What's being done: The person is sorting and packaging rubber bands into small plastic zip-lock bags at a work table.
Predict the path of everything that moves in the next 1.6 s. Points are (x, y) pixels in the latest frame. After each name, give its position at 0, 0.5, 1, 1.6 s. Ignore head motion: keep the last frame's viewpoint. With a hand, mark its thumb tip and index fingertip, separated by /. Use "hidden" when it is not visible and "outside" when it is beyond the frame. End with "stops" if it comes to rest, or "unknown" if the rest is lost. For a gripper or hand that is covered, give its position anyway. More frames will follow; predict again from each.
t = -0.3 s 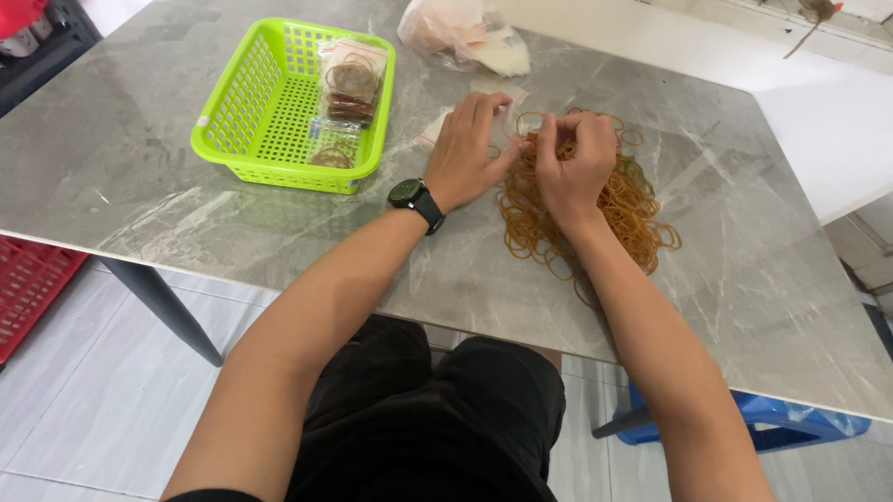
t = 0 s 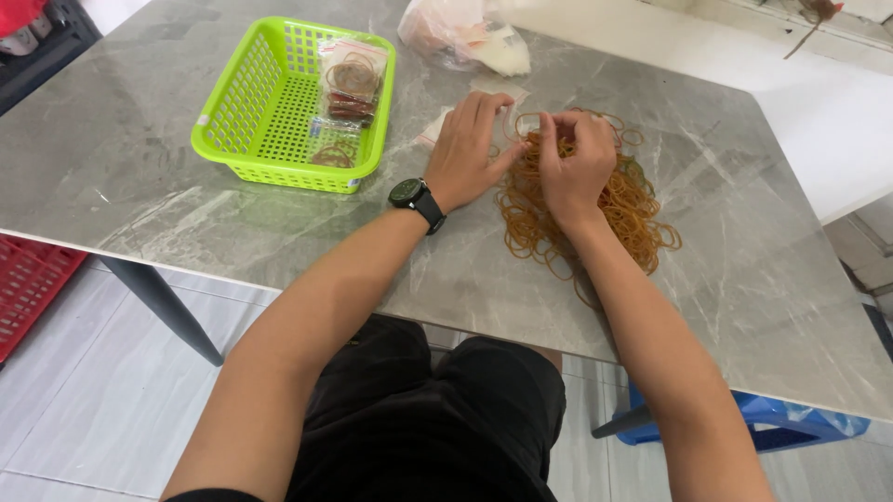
single tan rubber band: (527, 124) (517, 129) (514, 132) (512, 138)
left hand: (526, 141)/(511, 108) (523, 147)/(516, 115) (522, 150)/(518, 117) (516, 157)/(518, 118)
right hand: (544, 115)/(548, 126) (529, 121)/(526, 125) (522, 127)/(528, 123) (521, 139)/(517, 128)

